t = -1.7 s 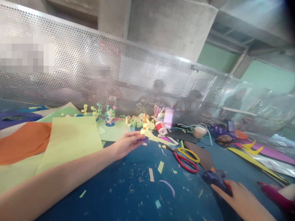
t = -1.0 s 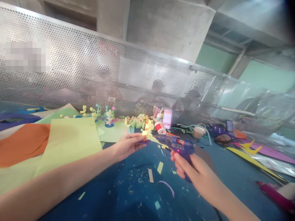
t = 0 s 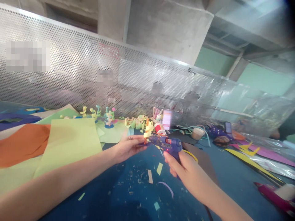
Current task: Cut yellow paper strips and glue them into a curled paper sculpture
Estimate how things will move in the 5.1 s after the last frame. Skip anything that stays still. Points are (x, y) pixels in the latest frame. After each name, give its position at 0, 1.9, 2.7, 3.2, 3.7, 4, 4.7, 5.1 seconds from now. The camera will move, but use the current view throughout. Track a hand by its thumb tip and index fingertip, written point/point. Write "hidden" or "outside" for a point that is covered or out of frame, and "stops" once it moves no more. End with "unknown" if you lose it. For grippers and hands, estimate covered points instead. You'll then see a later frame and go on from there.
yellow curled paper sculpture on purple base: (148, 131) (147, 130) (151, 135) (149, 134) (150, 133) (147, 135) (149, 141) (152, 148)
blue hot glue gun: (169, 145) hidden (213, 182) stops
long yellow paper strip: hidden (161, 146) (172, 165) (165, 166) (164, 162) (157, 155) (160, 164) (148, 172)
left hand: (145, 140)/(146, 139) (143, 138)/(145, 137) (148, 140)/(149, 138) (146, 141)/(146, 139) (145, 141)/(144, 137) (142, 143)/(142, 141) (145, 146)/(145, 145) (145, 150)/(147, 150)

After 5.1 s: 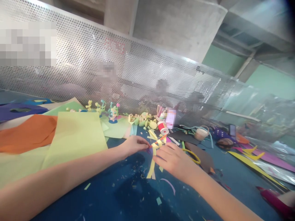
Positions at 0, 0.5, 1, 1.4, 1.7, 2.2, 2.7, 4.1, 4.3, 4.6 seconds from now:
yellow curled paper sculpture on purple base: (157, 145) (162, 163) (157, 149) (155, 140) (156, 140) (156, 140) (156, 132) (147, 135) stops
blue hot glue gun: (221, 182) (221, 182) (221, 182) (221, 182) (221, 182) (221, 182) (221, 182) (221, 182) (224, 177) (208, 151)
long yellow paper strip: (152, 168) (162, 139) (171, 139) (172, 144) (174, 150) hidden hidden (159, 147) (159, 145) (158, 143)
left hand: (149, 147)/(151, 147) (155, 153)/(156, 143) (155, 146)/(154, 142) (155, 146)/(153, 144) (153, 144)/(154, 144) (152, 144)/(153, 144) (151, 141)/(153, 138) (149, 144)/(151, 141) (148, 143)/(149, 140) (148, 142)/(148, 139)
right hand: (159, 158)/(157, 161) (157, 154)/(153, 153) (161, 143)/(158, 143) (161, 146)/(159, 145) (161, 147)/(159, 147) (156, 149)/(155, 148) (155, 141)/(154, 142) (220, 188)/(225, 185) (224, 181)/(222, 180) (196, 158)/(193, 167)

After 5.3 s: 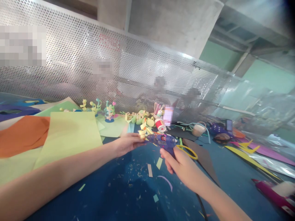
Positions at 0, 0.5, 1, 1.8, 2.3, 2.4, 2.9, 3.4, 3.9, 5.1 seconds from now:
yellow curled paper sculpture on purple base: (143, 131) (142, 130) (142, 130) (142, 131) (147, 137) (148, 140) (149, 143) (150, 143) (150, 143) (141, 134)
blue hot glue gun: (166, 142) (164, 143) (164, 143) (202, 148) (215, 182) stops
long yellow paper strip: hidden hidden hidden (156, 139) (159, 138) (161, 143) (156, 151) (154, 154) hidden (153, 142)
left hand: (145, 141)/(146, 138) (144, 141)/(145, 138) (144, 140)/(145, 138) (144, 142)/(144, 139) (148, 148)/(151, 145) (148, 152)/(153, 149) (148, 156)/(155, 147) (149, 156)/(155, 150) (149, 156)/(156, 152) (142, 142)/(143, 138)
right hand: (162, 150)/(161, 154) (162, 150)/(168, 163) (161, 150)/(167, 163) (200, 152)/(192, 160) unknown

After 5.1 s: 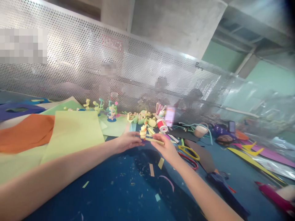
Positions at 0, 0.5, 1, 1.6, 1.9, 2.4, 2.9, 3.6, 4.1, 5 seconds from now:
yellow curled paper sculpture on purple base: (143, 133) (142, 133) (141, 131) (144, 132) (142, 133) (144, 140) (144, 142) (143, 143) (143, 143) (141, 135)
scissors with red and yellow handles: (184, 153) (184, 153) (180, 153) (182, 151) (179, 158) (168, 162) (167, 161) (167, 160) (166, 161) (176, 151)
long yellow paper strip: (155, 141) (155, 142) (152, 140) (149, 144) (145, 146) (146, 156) (146, 158) (146, 158) (146, 159) (145, 150)
left hand: (144, 142)/(145, 137) (145, 142)/(146, 139) (142, 139)/(142, 137) (142, 139)/(143, 139) (139, 139)/(141, 139) (138, 145)/(142, 145) (138, 146)/(142, 147) (137, 147)/(142, 147) (137, 148)/(141, 148) (139, 145)/(140, 143)
right hand: (153, 142)/(152, 137) (154, 143)/(153, 143) (186, 157)/(189, 159) (186, 155)/(189, 156) (175, 167)/(179, 165) (165, 172)/(176, 173) (165, 171)/(177, 173) (164, 169)/(181, 172) (163, 168)/(183, 172) (173, 161)/(183, 158)

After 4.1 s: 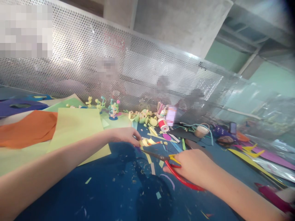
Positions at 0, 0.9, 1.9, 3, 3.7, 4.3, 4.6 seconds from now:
yellow curled paper sculpture on purple base: (145, 142) (143, 134) (142, 131) (142, 134) (142, 134) (140, 132) (140, 131)
scissors with red and yellow handles: (169, 160) (178, 150) (183, 152) stops
long yellow paper strip: (148, 157) (147, 149) (148, 143) (146, 140) (147, 140) (148, 138) (150, 141)
left hand: (139, 146)/(143, 147) (141, 144)/(142, 141) (143, 141)/(143, 138) (144, 140)/(143, 139) (144, 141)/(144, 139) (143, 138)/(144, 136) (143, 139)/(145, 136)
right hand: (165, 166)/(185, 172) (175, 160)/(184, 157) (183, 152)/(187, 151) (146, 143)/(145, 144) (147, 144)/(146, 145) (151, 138)/(150, 138) (154, 139)/(153, 131)

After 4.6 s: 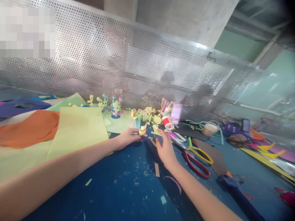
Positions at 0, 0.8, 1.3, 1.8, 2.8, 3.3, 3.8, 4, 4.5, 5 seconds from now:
yellow curled paper sculpture on purple base: (143, 130) (142, 128) (142, 128) (154, 132) (147, 133) (143, 133) (142, 137) (142, 140) stops
small yellow paper curl: hidden (170, 141) (165, 140) hidden hidden hidden (160, 146) (156, 141) (155, 135) (155, 135)
left hand: (145, 138)/(148, 135) (144, 135)/(145, 135) (145, 137)/(145, 134) (151, 142)/(151, 134) (144, 125)/(146, 125) (142, 122)/(145, 122) (145, 127)/(148, 127) (146, 129)/(149, 129) (146, 132)/(150, 132) (146, 135)/(148, 134)
right hand: (158, 138)/(157, 130) (173, 142)/(168, 141) (165, 137)/(163, 138) (153, 140)/(153, 138) (153, 140)/(149, 140) (156, 138)/(154, 141) (159, 147)/(156, 145) (156, 144)/(155, 140) (156, 139)/(156, 133) (155, 139)/(156, 135)

